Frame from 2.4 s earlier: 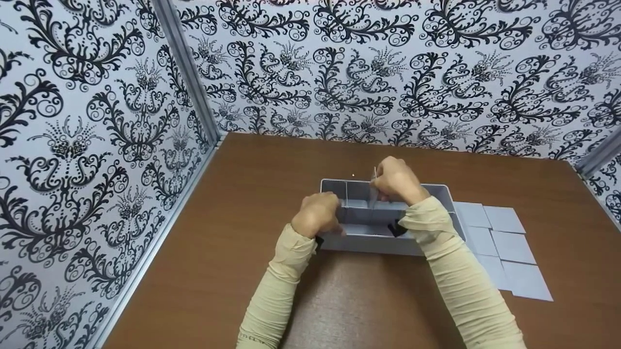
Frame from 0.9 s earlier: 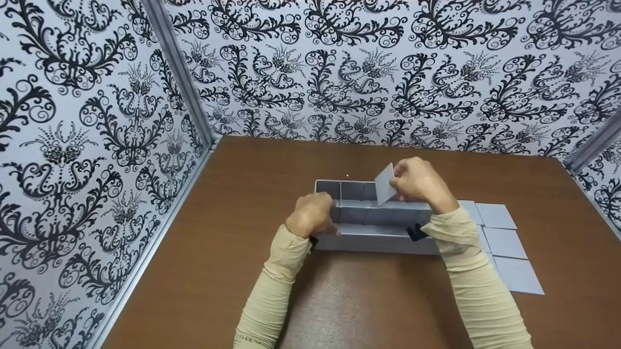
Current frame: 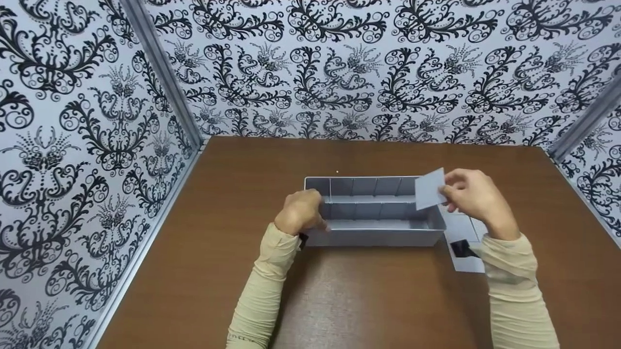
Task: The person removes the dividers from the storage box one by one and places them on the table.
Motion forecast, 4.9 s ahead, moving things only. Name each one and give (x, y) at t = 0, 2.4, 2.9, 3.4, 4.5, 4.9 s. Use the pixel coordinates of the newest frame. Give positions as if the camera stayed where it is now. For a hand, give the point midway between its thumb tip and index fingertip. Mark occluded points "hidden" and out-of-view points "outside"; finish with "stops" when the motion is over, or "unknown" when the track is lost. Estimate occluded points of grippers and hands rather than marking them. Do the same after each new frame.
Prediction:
small gray square divider: (430, 189) hidden (530, 232) stops

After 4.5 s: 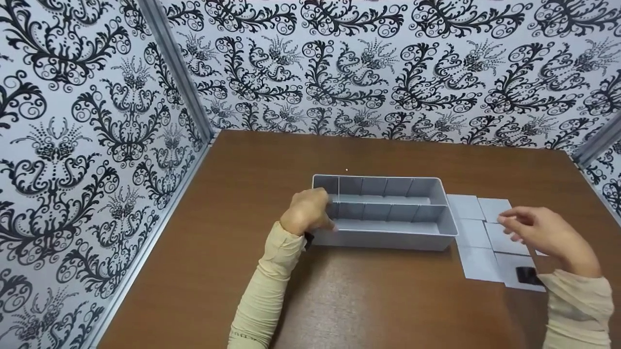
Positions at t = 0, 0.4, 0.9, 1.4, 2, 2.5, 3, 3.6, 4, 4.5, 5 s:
right hand: (501, 222) (469, 214) (434, 206) (401, 206) (380, 205) (361, 197) (356, 194) (347, 190) (342, 190) stops

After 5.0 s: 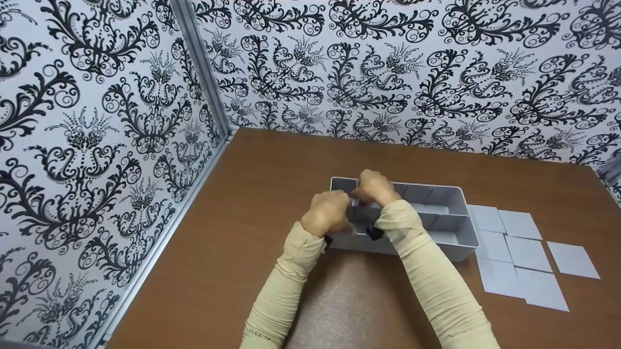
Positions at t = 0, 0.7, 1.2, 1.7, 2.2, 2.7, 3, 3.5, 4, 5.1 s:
small gray square divider: (357, 191) (357, 191) (356, 191) (357, 190) (357, 187) (358, 184) (359, 180) (357, 181) (361, 181) (413, 190)
right hand: (360, 199) (359, 199) (358, 199) (358, 196) (359, 187) (360, 183) (361, 179) (364, 179) (368, 181) (422, 191)

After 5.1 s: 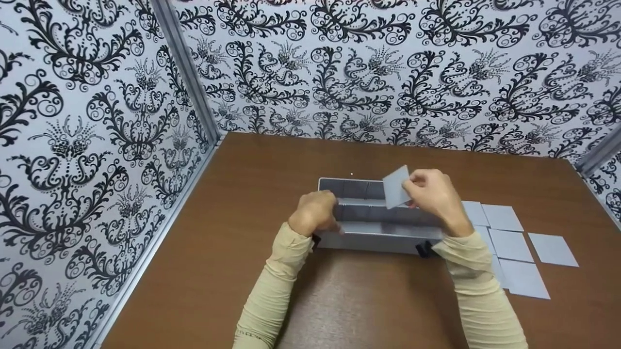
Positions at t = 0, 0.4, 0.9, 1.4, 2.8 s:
small gray square divider: (397, 187) (431, 192) (470, 199) (513, 212) (576, 244)
right hand: (406, 188) (442, 194) (482, 201) (524, 212) (593, 251)

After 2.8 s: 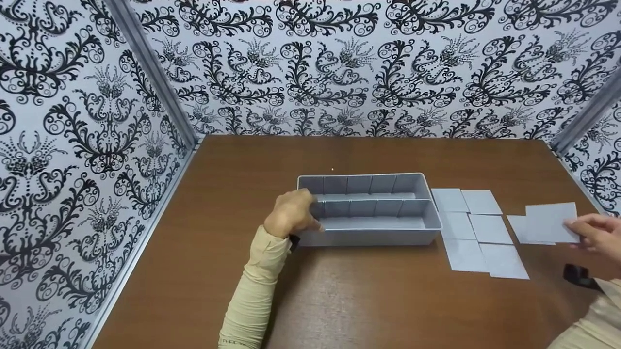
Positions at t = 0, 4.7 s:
small gray square divider: (552, 223) (546, 267)
right hand: (569, 228) (527, 237)

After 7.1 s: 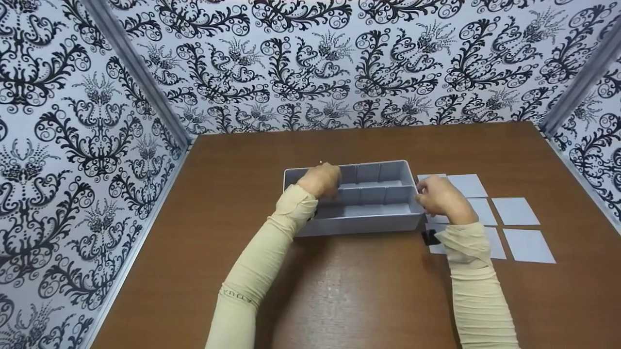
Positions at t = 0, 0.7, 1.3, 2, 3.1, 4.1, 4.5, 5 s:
long gray slotted divider: (350, 197) (351, 196) (351, 193) (351, 186) (337, 145) (256, 175) (262, 189) (265, 201)
left hand: (335, 196) (338, 180) (338, 177) (335, 174) (312, 155) (249, 181) (253, 197) (257, 208)

